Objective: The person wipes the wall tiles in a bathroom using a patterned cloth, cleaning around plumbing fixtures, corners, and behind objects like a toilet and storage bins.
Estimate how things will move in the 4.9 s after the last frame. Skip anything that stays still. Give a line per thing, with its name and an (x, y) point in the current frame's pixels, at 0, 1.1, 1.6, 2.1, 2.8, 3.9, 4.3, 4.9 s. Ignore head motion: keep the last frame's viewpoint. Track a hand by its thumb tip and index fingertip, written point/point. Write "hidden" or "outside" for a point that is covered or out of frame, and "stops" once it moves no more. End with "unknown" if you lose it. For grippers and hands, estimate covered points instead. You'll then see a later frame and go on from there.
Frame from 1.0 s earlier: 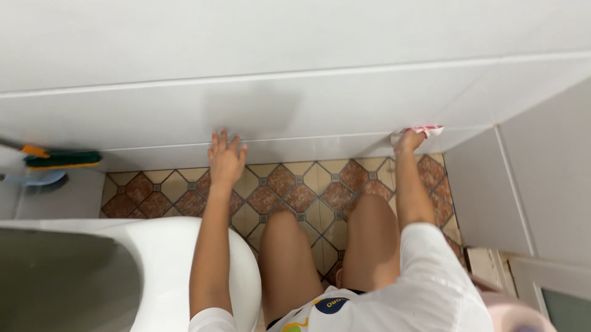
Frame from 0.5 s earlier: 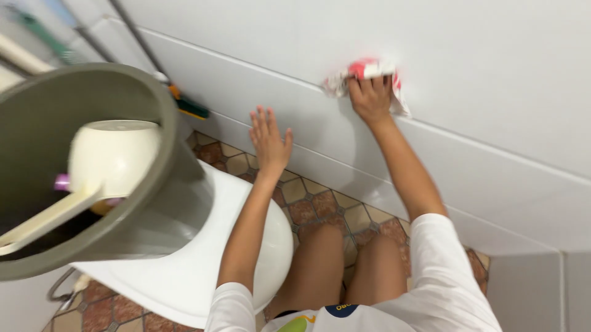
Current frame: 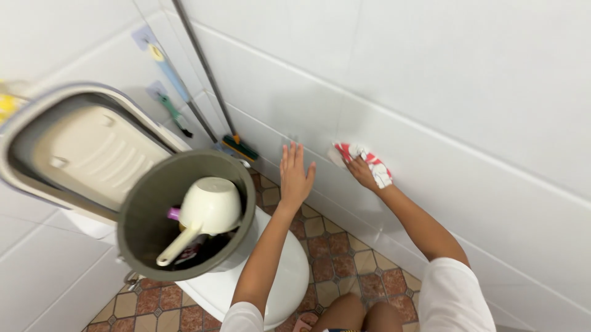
red and white patterned cloth: (364, 161) (229, 45) (225, 26) (280, 22) (329, 26) (270, 125) (331, 165) (303, 165)
left hand: (313, 164)/(299, 144) (161, 115)/(135, 106) (175, 100)/(148, 92) (174, 121)/(140, 108) (200, 159)/(169, 147) (211, 160)/(180, 151) (263, 178)/(236, 165) (291, 197)/(272, 185)
right hand: (355, 166)/(344, 154) (222, 55)/(216, 44) (216, 35)/(206, 17) (271, 9)/outside (323, 45)/(315, 23) (265, 135)/(255, 126) (310, 164)/(299, 154) (281, 153)/(273, 142)

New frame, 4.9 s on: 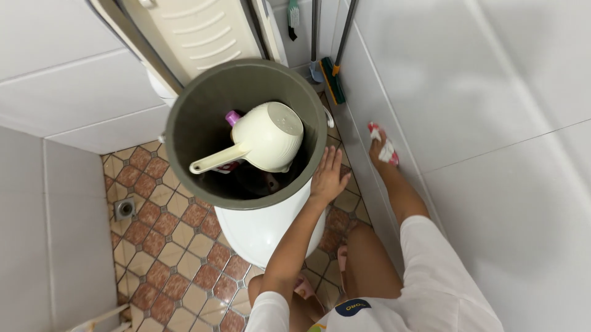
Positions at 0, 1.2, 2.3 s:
red and white patterned cloth: (383, 145) (372, 149) (400, 170)
left hand: (347, 173)/(337, 148) (333, 173)/(330, 153) (378, 197)/(375, 169)
right hand: (370, 116)/(370, 98) (368, 151)/(370, 140) (377, 180)/(377, 178)

